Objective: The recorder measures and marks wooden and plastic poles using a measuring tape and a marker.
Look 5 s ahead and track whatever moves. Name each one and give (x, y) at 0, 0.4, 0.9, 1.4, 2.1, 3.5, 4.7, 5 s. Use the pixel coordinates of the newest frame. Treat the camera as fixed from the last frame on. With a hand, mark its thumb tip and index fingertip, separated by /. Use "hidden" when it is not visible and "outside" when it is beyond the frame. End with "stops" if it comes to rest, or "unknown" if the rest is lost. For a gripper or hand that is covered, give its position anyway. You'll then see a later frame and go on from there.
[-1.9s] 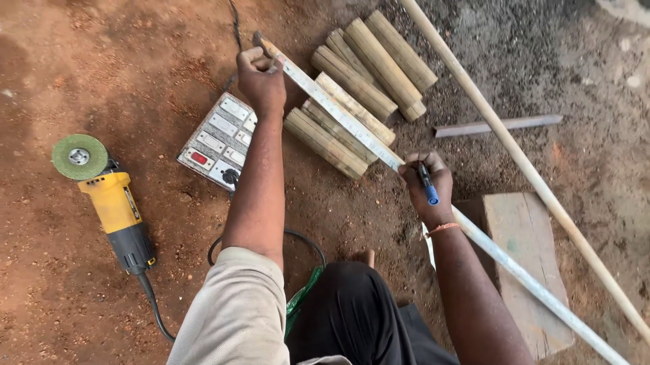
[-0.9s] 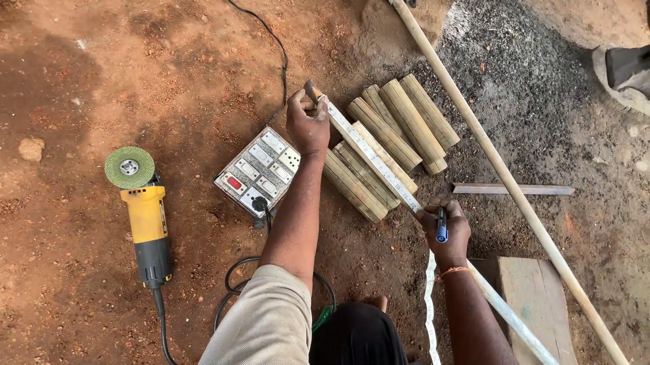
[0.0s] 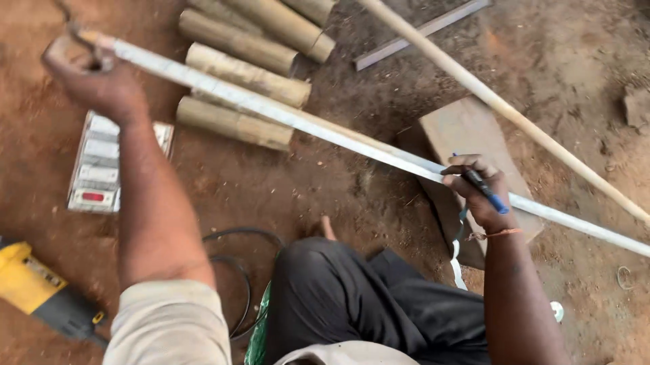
blue-grey pole with rusty ends: (554, 215) (578, 215) (533, 204) (525, 203) (524, 213) (474, 185) (436, 171) (410, 153)
white and blue measuring tape: (421, 171) (462, 166) (465, 179) (385, 173) (383, 198) (386, 178) (347, 231) (347, 231)
blue and black marker: (483, 189) (470, 180) (459, 174) (447, 164) (446, 170) (514, 205) (447, 190) (443, 180)
left hand: (100, 43)/(65, 39) (76, 45)/(56, 51) (267, 58)/(256, 43) (422, 156)/(416, 153) (429, 173)/(410, 171) (328, 134)/(318, 134) (262, 121)/(252, 98) outside
right hand: (447, 177)/(457, 164) (451, 168)/(460, 154) (445, 165)/(452, 150) (445, 157)/(440, 146) (428, 172)/(439, 156) (505, 193)/(508, 181) (458, 167)/(444, 166) (438, 166)/(441, 156)

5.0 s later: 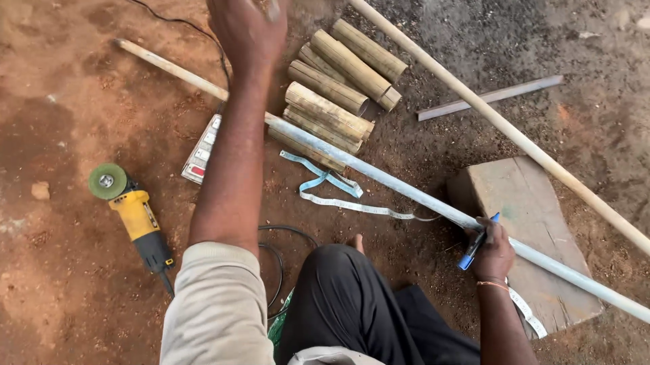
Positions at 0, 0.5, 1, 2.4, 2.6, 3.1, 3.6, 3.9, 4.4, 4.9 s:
blue-grey pole with rusty ends: (447, 211) (422, 202) (416, 206) (448, 222) (459, 230) (437, 222) (477, 241) (469, 242) (460, 236) (458, 232)
white and blue measuring tape: (355, 207) (355, 207) (410, 225) (484, 230) (525, 250) (496, 260) (507, 269) (523, 271) (524, 267) (513, 260)
blue and black marker: (477, 242) (475, 252) (463, 249) (549, 288) outside outside outside (636, 363) (630, 357) (606, 353)
left hand: (292, 25)/outside (460, 234)/(459, 226) (452, 235)/(466, 220) (434, 224)/(435, 218) (434, 225)/(435, 219) (410, 213)/(414, 203) (407, 211)/(406, 197) (415, 218)/(415, 207) (433, 225)/(433, 217) (422, 222)/(419, 214)
right hand: (473, 227)/(478, 220) (494, 233)/(480, 225) (473, 236)/(471, 225) (526, 269)/(524, 262) (611, 336)/(618, 328) outside (638, 337)/outside (636, 335)/outside (623, 334)/(636, 343) (603, 330)/(612, 339)

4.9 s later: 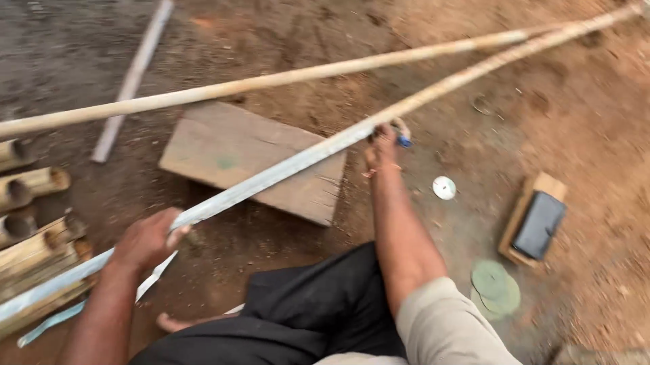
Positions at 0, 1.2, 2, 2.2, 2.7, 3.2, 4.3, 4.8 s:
blue-grey pole with rusty ends: (234, 194) (232, 187) (232, 182) (232, 182) (233, 182) (231, 182) (240, 171) (248, 176)
white and blue measuring tape: (157, 273) (168, 245) (171, 244) (171, 245) (170, 242) (169, 243) (196, 231) (196, 231)
blue and black marker: (400, 137) (404, 124) (395, 116) (393, 117) (391, 113) (394, 111) (394, 127) (381, 130)
left hand: (191, 230)/(187, 223) (355, 119)/(348, 125) (350, 118)/(348, 126) (350, 118)/(347, 125) (351, 119)/(348, 124) (354, 120)/(349, 122) (28, 249)/(30, 258) (54, 272)/(60, 262)
right hand: (385, 126)/(395, 124) (383, 115)/(383, 109) (374, 119)/(371, 113) (372, 119)/(370, 112) (370, 115)/(371, 109) (373, 115)/(372, 110) (371, 117)/(366, 110) (377, 125)/(376, 123)

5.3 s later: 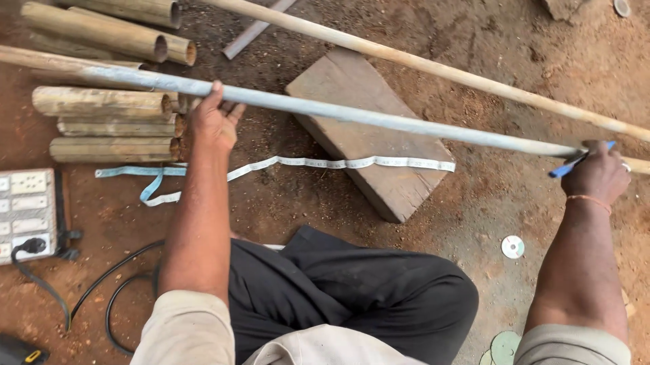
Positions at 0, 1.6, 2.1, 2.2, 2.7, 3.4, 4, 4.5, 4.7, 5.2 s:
blue-grey pole with rusty ends: (355, 115) (374, 74) stops
cream pole with end coupling: (396, 57) (475, 81) (503, 140) (532, 157) (549, 176) (429, 150) (360, 188) (216, 189) (115, 190) (44, 202)
white and blue measuring tape: (264, 163) (264, 163) (264, 163) (264, 163) (264, 163) (257, 162) (304, 209) stops
blue and black marker: (579, 160) (522, 124) (510, 168) (560, 187) (601, 195) (427, 217) (534, 273) (199, 141) (143, 114) (130, 109)
right hand: (571, 153)/(575, 151) (531, 99)/(518, 93) (521, 137)/(511, 124) (556, 156)/(548, 143) (580, 175)/(571, 178) (426, 202)/(413, 193) (502, 241)/(511, 235) (176, 148)/(177, 141) (127, 127)/(124, 119) (110, 122)/(111, 112)

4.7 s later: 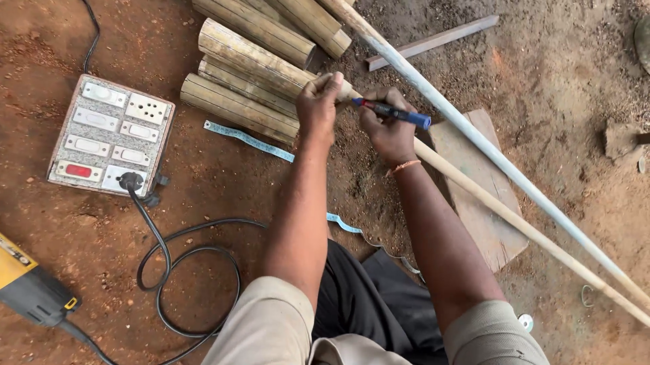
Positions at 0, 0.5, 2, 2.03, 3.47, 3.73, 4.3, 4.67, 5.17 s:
cream pole with end coupling: (498, 208) (483, 204) (492, 216) (494, 213) (610, 302) stops
blue and black marker: (392, 112) (386, 102) (428, 103) (431, 115) (525, 299) outside outside outside outside
left hand: (337, 77)/(334, 78) (335, 75)/(331, 75) (334, 73)/(338, 82) (334, 73)/(338, 80) (354, 145)/(345, 133) (402, 183)/(390, 186) outside outside outside
right hand: (363, 111)/(369, 104) (352, 99)/(360, 92) (388, 104)/(391, 102) (395, 113)/(396, 110) (504, 288)/(494, 283) outside outside outside outside

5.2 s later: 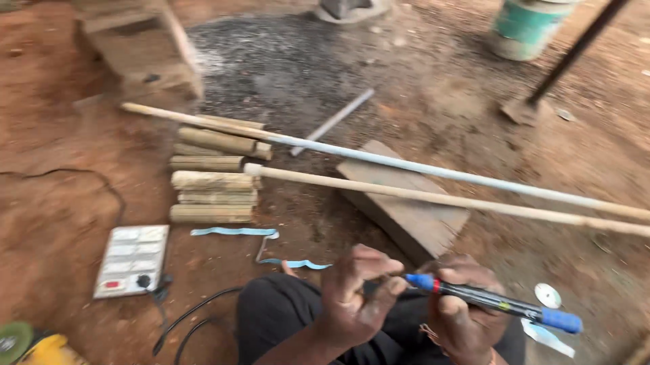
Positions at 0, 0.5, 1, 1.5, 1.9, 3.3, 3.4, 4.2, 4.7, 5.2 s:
cream pole with end coupling: (457, 202) (457, 202) (457, 202) (457, 202) (457, 202) (414, 216) (413, 215) (422, 218) (427, 207) (437, 188)
blue and black marker: (493, 301) (470, 286) (432, 243) (431, 243) (469, 280) (268, 191) (266, 190) (281, 184) (478, 201) hidden
left hand: (398, 280)/(387, 268) (387, 275)/(377, 268) (372, 261)/(376, 258) (369, 250)/(367, 237) (334, 230)/(330, 217) (236, 200)/(242, 198) (235, 200)/(242, 198) (243, 199)/(248, 198) (246, 191)/(249, 189) (218, 194)/(224, 200)
right hand: (444, 306)/(443, 277) (432, 295)/(433, 266) (413, 261)/(405, 249) (411, 254)/(408, 235) (448, 294)/(437, 307) (250, 201)/(251, 193) (249, 202)/(248, 194) (261, 193)/(264, 187) (470, 192)/(459, 183) (564, 216)/(557, 214)

